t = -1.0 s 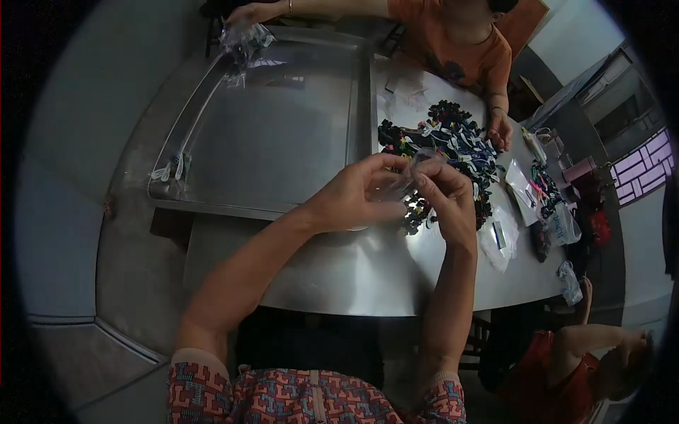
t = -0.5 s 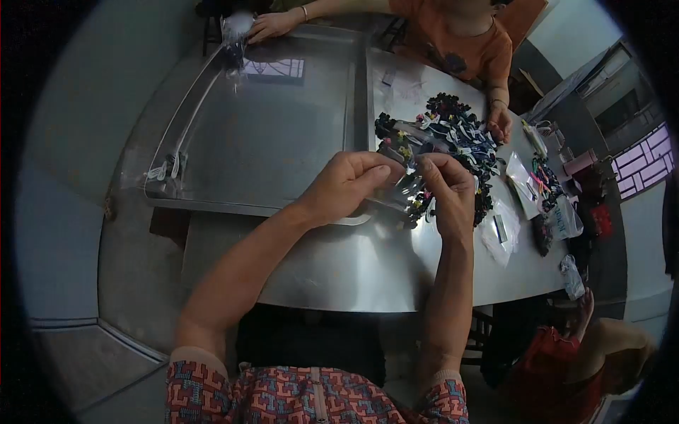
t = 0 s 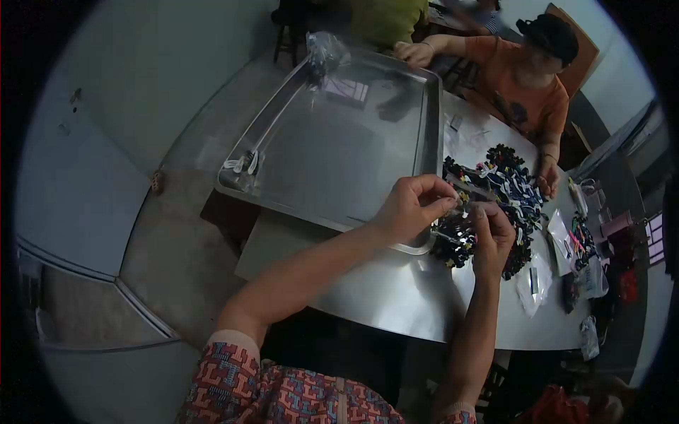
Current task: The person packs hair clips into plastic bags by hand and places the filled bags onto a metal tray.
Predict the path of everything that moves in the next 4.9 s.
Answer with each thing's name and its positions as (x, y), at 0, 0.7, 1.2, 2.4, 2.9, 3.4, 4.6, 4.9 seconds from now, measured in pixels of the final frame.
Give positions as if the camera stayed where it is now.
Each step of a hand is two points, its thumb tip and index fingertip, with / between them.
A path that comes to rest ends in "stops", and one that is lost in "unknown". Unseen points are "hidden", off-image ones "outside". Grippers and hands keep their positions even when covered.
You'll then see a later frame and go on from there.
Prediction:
clear plastic bag with dark hair clips: (456, 216) (295, 134) hidden (264, 129) stops
left hand: (451, 203)/(453, 197) (294, 113)/(287, 108) (265, 112)/(257, 93) (439, 297)/(451, 294) (436, 295)/(445, 292) (434, 294)/(443, 293) (457, 295)/(463, 292) (453, 293)/(458, 290)
right hand: (478, 211)/(471, 209) (473, 208)/(459, 212) (471, 208)/(458, 212) (471, 210)/(467, 215) (472, 210)/(471, 214) (513, 218)/(509, 220) (546, 280)/(547, 283) (545, 279)/(546, 283)

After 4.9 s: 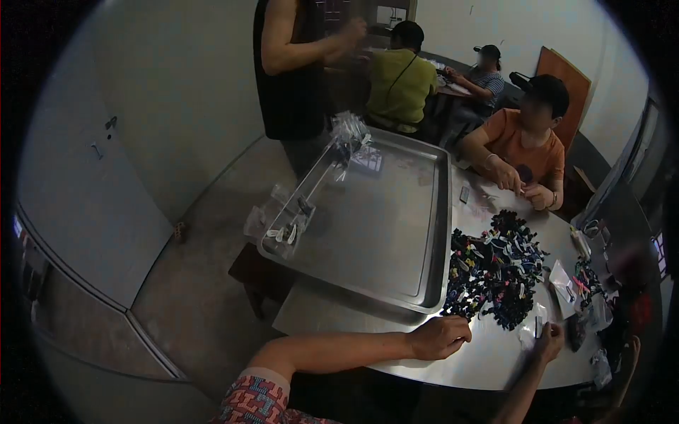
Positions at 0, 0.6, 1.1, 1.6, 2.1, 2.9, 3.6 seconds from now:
empty clear plastic bag: hidden (543, 326) (571, 327) (510, 292) (482, 282) (471, 284) (471, 279)
left hand: (461, 342)/(465, 339) (464, 334)/(470, 332) (463, 338)/(470, 335) (490, 322)/(492, 287) (463, 272)/(465, 271) (459, 262)/(460, 258) (457, 265)/(456, 262)
right hand: (548, 323)/(550, 327) (558, 323)/(559, 323) (573, 328)/(575, 323) (521, 295)/(520, 287) (521, 272)/(499, 265) (481, 284)/(475, 280) (478, 285)/(474, 281)

